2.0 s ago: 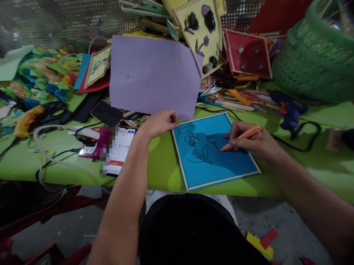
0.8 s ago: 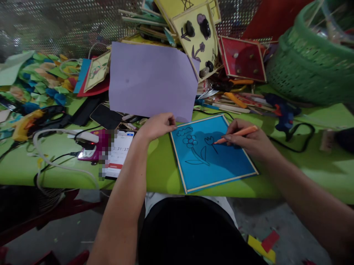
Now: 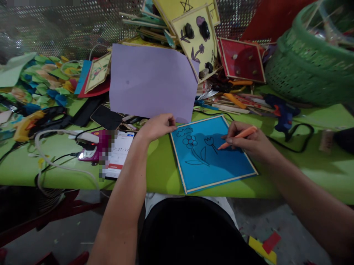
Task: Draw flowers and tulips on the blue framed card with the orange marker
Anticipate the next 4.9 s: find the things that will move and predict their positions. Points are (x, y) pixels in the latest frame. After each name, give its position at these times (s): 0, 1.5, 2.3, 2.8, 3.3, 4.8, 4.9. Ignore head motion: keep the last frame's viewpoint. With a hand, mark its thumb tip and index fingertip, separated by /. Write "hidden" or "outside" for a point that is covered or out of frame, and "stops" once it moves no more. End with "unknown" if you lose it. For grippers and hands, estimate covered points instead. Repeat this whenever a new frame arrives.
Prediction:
orange marker: (238, 138) (244, 135) (246, 151) (246, 151) (244, 152) (238, 150) (237, 150)
right hand: (222, 139)/(230, 140) (234, 137)/(233, 134) (232, 152)/(238, 153) (232, 152)/(238, 153) (229, 152)/(236, 153) (224, 151)/(229, 151) (223, 151)/(228, 151)

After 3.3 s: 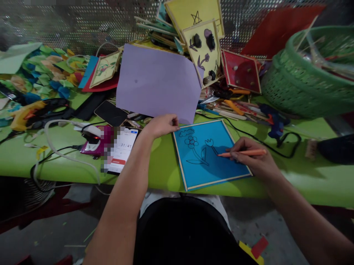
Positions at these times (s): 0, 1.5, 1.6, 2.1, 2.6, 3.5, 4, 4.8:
orange marker: (242, 154) (236, 151) (235, 151) (233, 151) (232, 151) (233, 150) (237, 150) (240, 150)
right hand: (229, 153)/(234, 155) (224, 152)/(228, 153) (223, 151)/(227, 152) (221, 152)/(224, 152) (221, 152)/(224, 152) (221, 150)/(224, 152) (224, 149)/(229, 152) (227, 147)/(233, 152)

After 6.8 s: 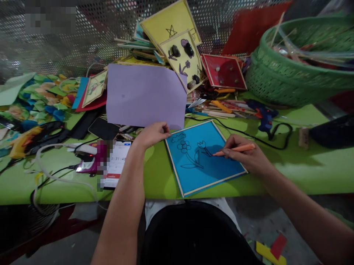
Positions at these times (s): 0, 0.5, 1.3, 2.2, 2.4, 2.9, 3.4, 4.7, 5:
orange marker: (235, 150) (233, 149) (234, 144) (235, 149) (235, 149) (238, 145) (239, 141) (259, 137) (259, 139)
left hand: (170, 135)/(167, 135) (170, 135)/(167, 135) (170, 135)/(167, 135) (170, 135)/(167, 135) (170, 135)/(167, 135) (170, 135)/(167, 135) (170, 135)/(167, 134) (168, 129)/(167, 129) (168, 128)/(167, 128)
right hand: (220, 150)/(227, 153) (219, 147)/(227, 151) (223, 142)/(228, 144) (220, 147)/(229, 151) (220, 148)/(229, 152) (226, 142)/(230, 146) (228, 140)/(228, 139) (256, 130)/(246, 132) (259, 131)/(247, 135)

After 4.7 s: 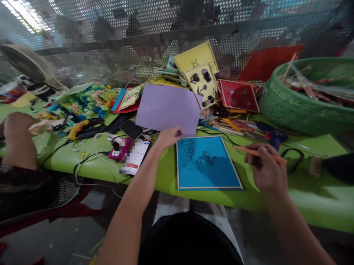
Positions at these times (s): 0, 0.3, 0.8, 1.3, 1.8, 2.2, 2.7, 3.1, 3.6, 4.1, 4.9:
orange marker: (260, 155) (260, 156) (265, 155) (260, 153) (255, 151) (251, 151) (248, 151) (249, 150) (251, 148) (250, 150) (234, 137)
left hand: (181, 137)/(181, 136) (181, 136)/(181, 135) (182, 136)/(181, 135) (186, 139)/(186, 138) (187, 140)/(187, 138) (183, 140)/(186, 139) (181, 139)/(185, 139) (187, 136)/(187, 137) (188, 136)/(187, 136) (190, 138)/(192, 137) (187, 140)/(197, 139)

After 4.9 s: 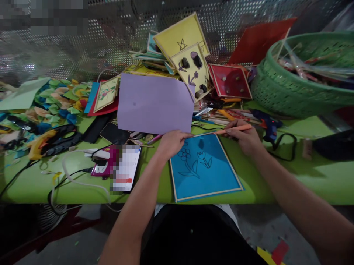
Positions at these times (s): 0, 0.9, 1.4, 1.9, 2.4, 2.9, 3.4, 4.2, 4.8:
orange marker: (233, 130) (228, 131) (227, 131) (229, 131) (232, 132) (232, 132) (230, 135) (224, 133) (223, 133)
right hand: (225, 131)/(228, 130) (220, 132)/(222, 131) (219, 132)/(222, 132) (220, 132)/(224, 132) (224, 133)/(227, 135) (224, 133)/(226, 134) (222, 136)/(225, 138) (216, 132)/(219, 134) (215, 133)/(218, 135)

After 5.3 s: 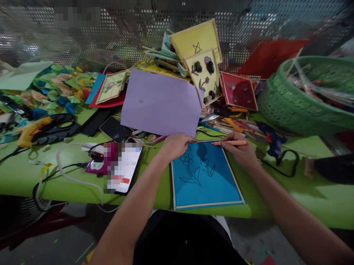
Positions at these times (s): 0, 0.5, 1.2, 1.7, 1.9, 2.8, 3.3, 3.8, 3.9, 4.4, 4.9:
orange marker: (229, 143) (231, 142) (231, 144) (232, 144) (233, 144) (234, 145) (235, 145) (237, 144) (237, 144) (234, 147) (226, 152)
right hand: (221, 141)/(225, 144) (222, 142)/(225, 144) (223, 142)/(226, 144) (224, 143)/(227, 145) (225, 143)/(228, 145) (226, 145)/(228, 146) (227, 145)/(229, 146) (230, 145)/(231, 146) (230, 145)/(232, 146) (227, 148)/(229, 150) (222, 151)/(224, 153)

